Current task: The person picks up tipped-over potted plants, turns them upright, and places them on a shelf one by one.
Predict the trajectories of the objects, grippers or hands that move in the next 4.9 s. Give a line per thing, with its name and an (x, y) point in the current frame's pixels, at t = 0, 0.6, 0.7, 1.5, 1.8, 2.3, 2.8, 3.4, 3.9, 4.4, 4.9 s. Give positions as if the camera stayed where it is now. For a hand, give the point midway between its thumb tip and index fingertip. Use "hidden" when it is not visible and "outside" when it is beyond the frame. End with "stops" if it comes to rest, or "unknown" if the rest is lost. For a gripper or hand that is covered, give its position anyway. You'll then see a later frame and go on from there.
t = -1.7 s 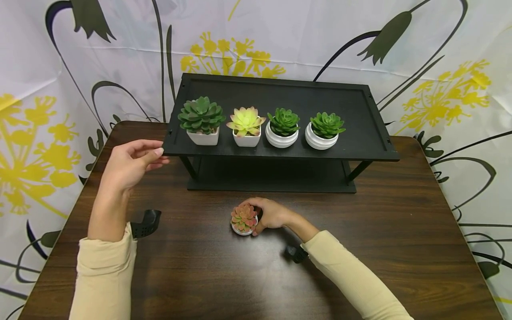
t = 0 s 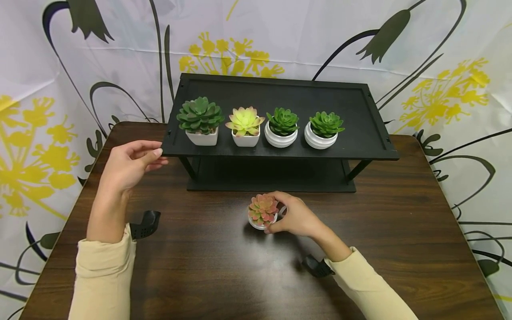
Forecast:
reddish succulent in a round white pot: (262, 212) (278, 204) (281, 202) (314, 185) (328, 175) (350, 158) (364, 144) (364, 132) (360, 129) stops
right hand: (254, 213) (269, 207) (271, 206) (303, 191) (316, 182) (337, 168) (350, 154) (348, 141) stops

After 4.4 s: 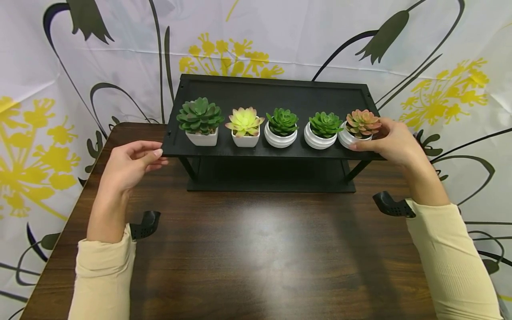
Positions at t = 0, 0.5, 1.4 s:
right hand: (344, 138) (346, 139) (356, 148)

